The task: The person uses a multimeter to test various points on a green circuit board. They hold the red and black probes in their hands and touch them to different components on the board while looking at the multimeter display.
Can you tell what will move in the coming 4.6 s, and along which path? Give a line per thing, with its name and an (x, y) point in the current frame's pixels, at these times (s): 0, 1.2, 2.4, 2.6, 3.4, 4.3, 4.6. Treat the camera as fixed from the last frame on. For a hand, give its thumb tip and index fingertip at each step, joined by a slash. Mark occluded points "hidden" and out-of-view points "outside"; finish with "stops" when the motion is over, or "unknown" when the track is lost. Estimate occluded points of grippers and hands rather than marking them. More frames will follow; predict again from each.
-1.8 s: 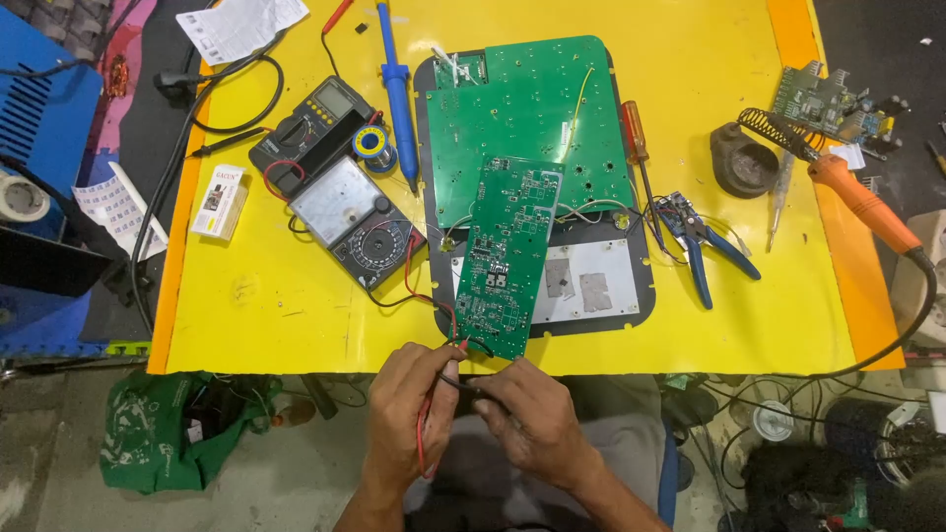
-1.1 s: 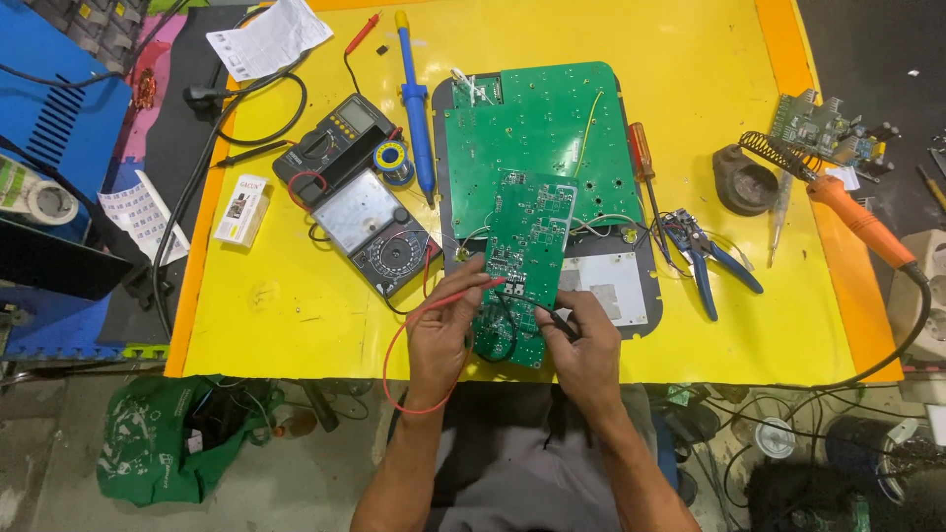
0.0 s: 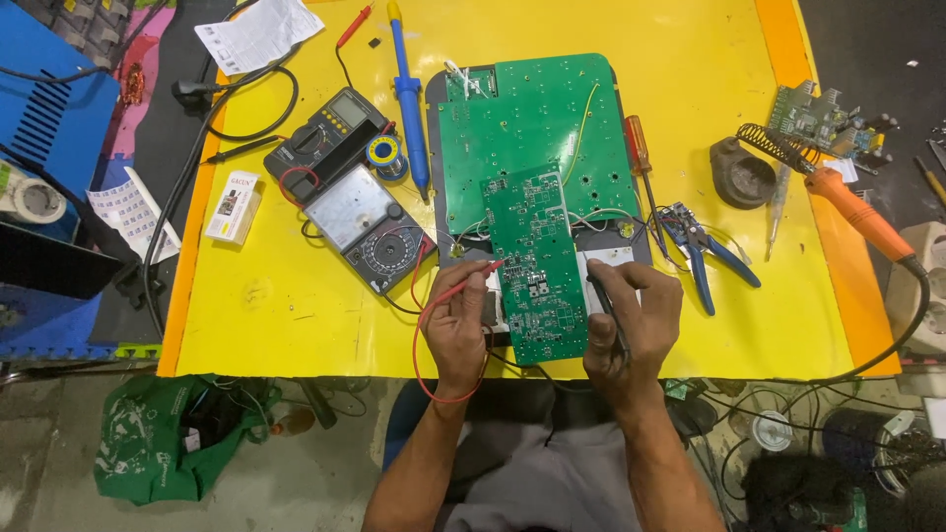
red multimeter probe: (467, 281) (489, 280) stops
black multimeter probe: (608, 309) (586, 315) (584, 313) (583, 313) (587, 313) (580, 305) (578, 307)
left hand: (475, 277)/(483, 262) (495, 274)/(506, 267) stops
right hand: (603, 322)/(594, 264) (560, 293)/(563, 289) (561, 290)/(564, 287) (561, 291)/(565, 288) (562, 289)/(568, 283) (558, 290)/(561, 279) (556, 290)/(559, 279)

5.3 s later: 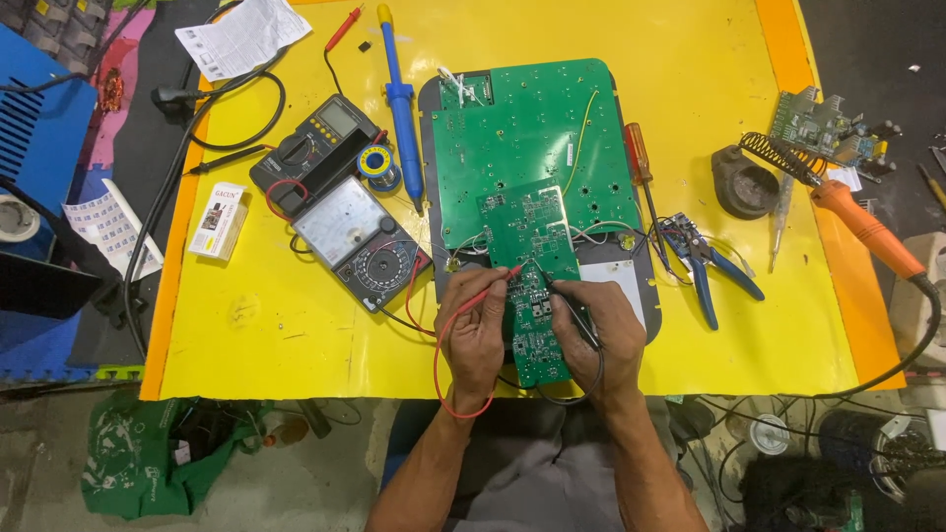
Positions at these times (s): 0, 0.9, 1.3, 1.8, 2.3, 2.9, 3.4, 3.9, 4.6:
right hand: (554, 296)/(557, 284) (552, 300)/(555, 285) (542, 304)/(542, 286) (542, 302)/(540, 286) (542, 301)/(539, 287) (550, 302)/(550, 281) (546, 299)/(544, 280) (546, 300)/(542, 281) (557, 303)/(560, 287)

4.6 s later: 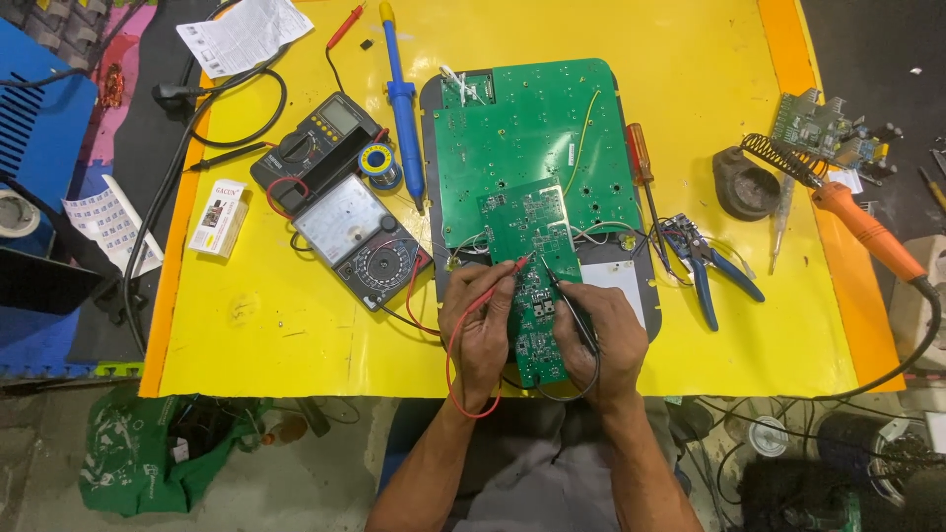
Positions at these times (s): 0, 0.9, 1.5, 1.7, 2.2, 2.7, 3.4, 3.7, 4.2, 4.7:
red multimeter probe: (500, 282) (502, 279) (503, 278) (504, 278) (504, 279) (504, 279) (503, 280) (503, 279) (489, 279) (492, 265)
black multimeter probe: (575, 312) (574, 311) (574, 309) (573, 309) (577, 306) (577, 302) (577, 301) (577, 300) (608, 299) (603, 294)
left hand: (503, 279)/(507, 259) (511, 273)/(516, 254) (507, 271)/(515, 252) (506, 273)/(515, 253) (508, 273)/(513, 253) (506, 275)/(511, 255) (505, 273)/(510, 254) (506, 275)/(511, 255) (496, 273)/(501, 252) (494, 260)/(505, 248)
right hand: (558, 303)/(561, 287) (557, 297)/(558, 281) (556, 297)/(557, 281) (558, 295)/(558, 280) (562, 292)/(564, 272) (564, 292)/(565, 271) (562, 292)/(562, 273) (564, 289)/(564, 271) (600, 295)/(599, 274) (578, 280)/(580, 253)

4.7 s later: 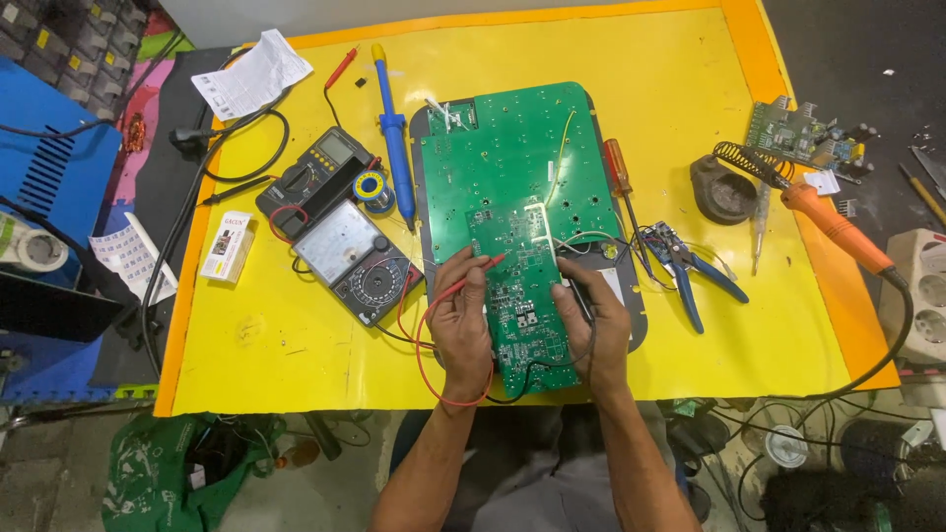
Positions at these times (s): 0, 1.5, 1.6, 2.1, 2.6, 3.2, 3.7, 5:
red multimeter probe: (473, 276) (495, 283) (498, 284) (501, 283) (503, 281) (503, 282) (503, 282) (514, 280)
black multimeter probe: (581, 300) (579, 321) stops
left hand: (474, 272)/(485, 260) (497, 279)/(505, 269) (499, 278)/(508, 270) (503, 278)/(512, 267) (510, 275)/(517, 264) (508, 275)/(516, 266) (509, 277)/(517, 266) (521, 277)/(525, 258)
right hand: (557, 288)/(558, 262) (559, 304)/(560, 290) (558, 307)/(559, 294) (558, 303)/(561, 292) (561, 303)/(561, 293) (559, 302)/(560, 290) (559, 303)/(560, 291) (566, 303)/(569, 292)

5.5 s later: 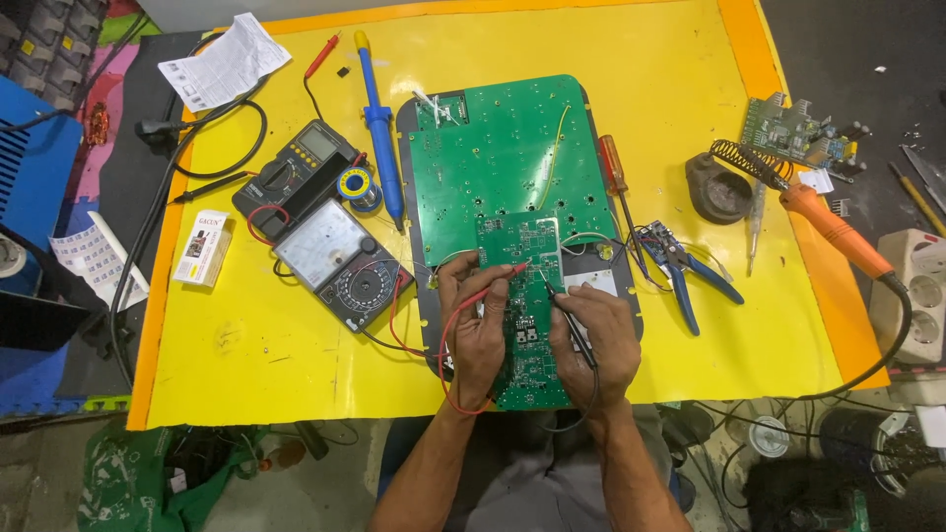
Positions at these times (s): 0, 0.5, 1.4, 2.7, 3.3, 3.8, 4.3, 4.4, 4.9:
black multimeter probe: (573, 327) (570, 322) (570, 322) (573, 314) (571, 311) (569, 309) (570, 309) (569, 309) (588, 282)
right hand: (556, 309)/(558, 299) (547, 306)/(551, 292) (549, 305)/(551, 293) (550, 300)/(552, 287) (551, 295)/(553, 283) (551, 294)/(550, 283) (553, 295)/(552, 284) (551, 295)/(552, 283) (571, 266)/(577, 242)

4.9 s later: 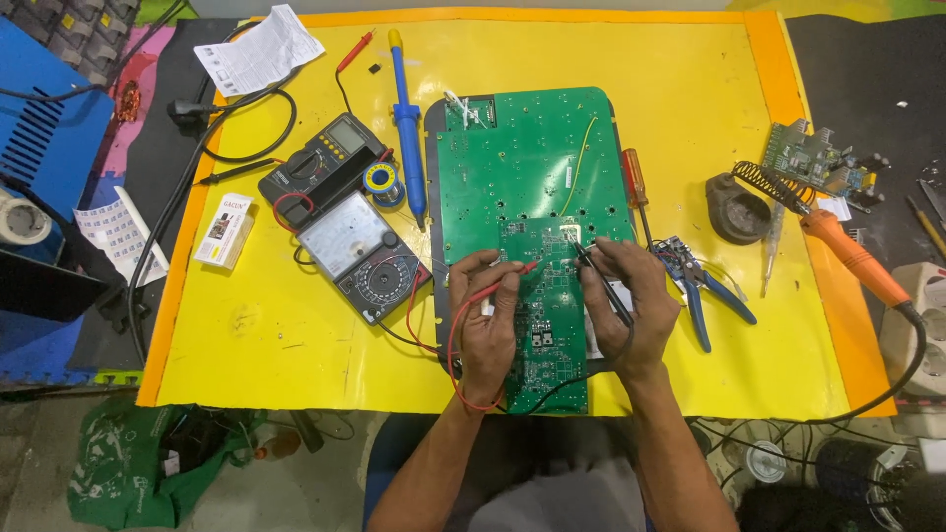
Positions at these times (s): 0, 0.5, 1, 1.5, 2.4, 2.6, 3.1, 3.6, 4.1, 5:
red multimeter probe: (506, 281) (505, 232) (502, 236) stops
left hand: (506, 275)/(519, 265) (524, 224)/(527, 231) (515, 230)/(528, 235) stops
right hand: (592, 273)/(599, 249) (576, 268)/(584, 252) (570, 271)/(573, 261) stops

